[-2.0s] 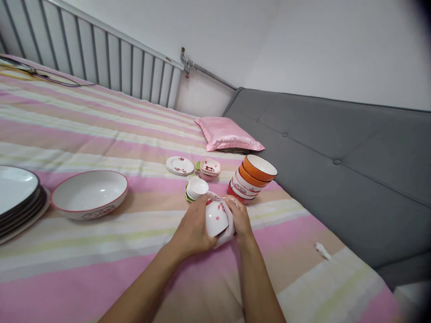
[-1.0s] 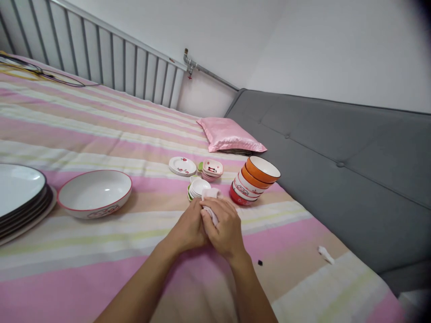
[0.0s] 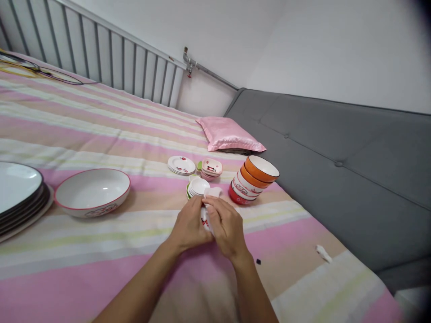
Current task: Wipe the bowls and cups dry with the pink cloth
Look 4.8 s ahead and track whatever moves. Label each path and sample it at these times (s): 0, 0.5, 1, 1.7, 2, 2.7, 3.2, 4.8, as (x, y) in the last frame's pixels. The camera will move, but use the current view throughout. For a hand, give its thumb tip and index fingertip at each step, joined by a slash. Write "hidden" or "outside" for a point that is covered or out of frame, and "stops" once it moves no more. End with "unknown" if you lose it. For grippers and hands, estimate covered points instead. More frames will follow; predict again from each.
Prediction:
small white bowl with red flower pattern: (205, 218) (216, 216) (209, 209) (209, 209) (209, 208) (208, 209) (204, 213) (215, 214)
pink cloth: (213, 194) (229, 229) (233, 217) (232, 222) (230, 223) (246, 221) (227, 245) (225, 245)
left hand: (213, 223)/(212, 209) (216, 229)/(214, 204) (211, 219)/(204, 197) (213, 217)/(204, 198) (213, 218)/(203, 199) (213, 218)/(203, 198) (212, 225)/(208, 205) (210, 230)/(212, 198)
right hand: (213, 206)/(201, 201) (231, 197)/(219, 198) (245, 201)/(241, 189) (242, 209)/(240, 209) (231, 214)/(238, 229) (274, 193)/(261, 189) (218, 208)/(211, 216) (221, 211)/(214, 197)

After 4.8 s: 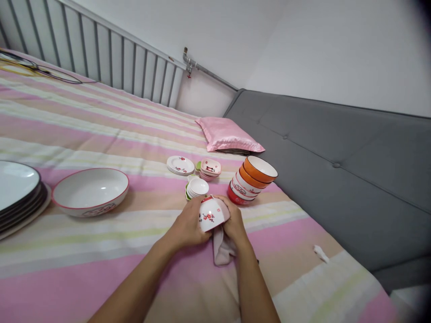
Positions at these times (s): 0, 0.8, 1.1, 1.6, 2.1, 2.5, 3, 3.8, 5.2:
small white bowl with red flower pattern: (213, 214) (208, 215) (205, 218) (216, 213) (214, 215) (204, 220) (215, 214) (205, 218) (173, 274)
pink cloth: (223, 245) (221, 245) (216, 243) (223, 243) (222, 247) (216, 245) (222, 245) (216, 245) (225, 271)
left hand: (208, 230)/(211, 198) (208, 226)/(208, 201) (207, 226)/(209, 203) (210, 233)/(210, 201) (211, 229)/(210, 205) (206, 229)/(209, 205) (211, 229)/(211, 204) (207, 228)/(211, 203) (159, 265)/(171, 253)
right hand: (219, 211)/(212, 197) (216, 211)/(208, 199) (213, 211)/(201, 202) (224, 210)/(219, 197) (222, 213)/(214, 199) (215, 211)/(200, 204) (225, 212)/(215, 198) (212, 212)/(199, 204) (198, 285)/(191, 273)

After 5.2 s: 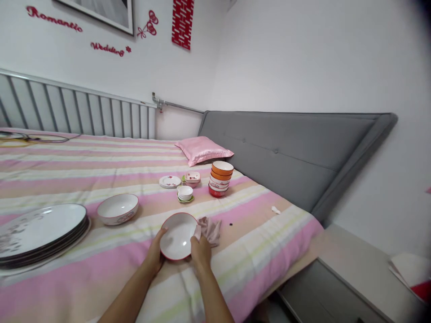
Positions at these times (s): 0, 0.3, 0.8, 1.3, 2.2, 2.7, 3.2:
small white bowl with red flower pattern: (179, 236) (172, 238) stops
pink cloth: (209, 231) (201, 240) stops
left hand: (170, 227)/(176, 225) (160, 234)/(166, 228) (158, 232)/(167, 229) (161, 235)/(166, 228) stops
right hand: (195, 239)/(191, 239) (185, 249)/(183, 248) (186, 250)/(186, 244) (186, 249)/(186, 246) (185, 249)/(184, 246) (184, 249)/(184, 247) (185, 250)/(186, 243)

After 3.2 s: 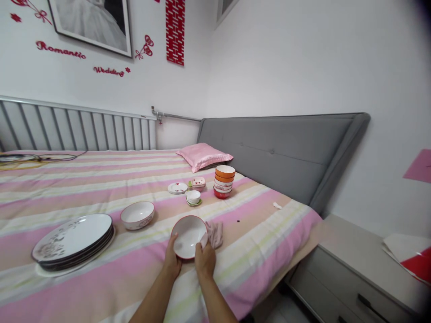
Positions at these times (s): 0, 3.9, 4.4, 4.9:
small white bowl with red flower pattern: (189, 237) (193, 240) (192, 238) (180, 231)

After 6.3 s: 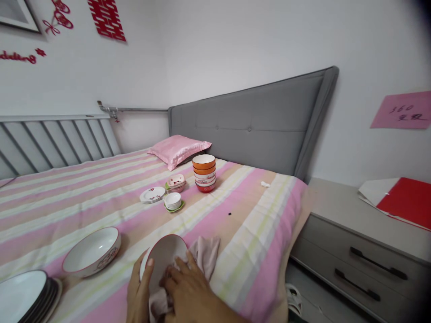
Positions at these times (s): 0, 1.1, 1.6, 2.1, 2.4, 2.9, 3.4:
small white bowl with red flower pattern: (165, 259) (166, 257) (170, 251) (171, 251) (171, 251) (169, 249) (167, 252)
left hand: (151, 257)/(149, 249) (152, 258)/(152, 249) (143, 266)/(146, 249) (154, 261)/(155, 252) (154, 260)/(154, 252) (155, 259)/(157, 265) (156, 260)/(152, 275)
right hand: (161, 318)/(159, 281) (168, 304)/(165, 279) (167, 265)/(162, 264) (169, 293)/(160, 287) (172, 296)/(168, 275) (177, 286)/(173, 279) unknown

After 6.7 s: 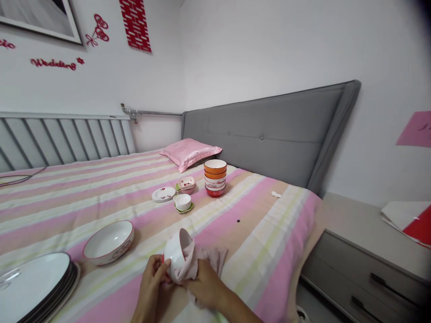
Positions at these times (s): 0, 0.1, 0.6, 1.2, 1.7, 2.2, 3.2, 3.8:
right hand: (178, 282)/(171, 274) (179, 289)/(173, 283) unknown

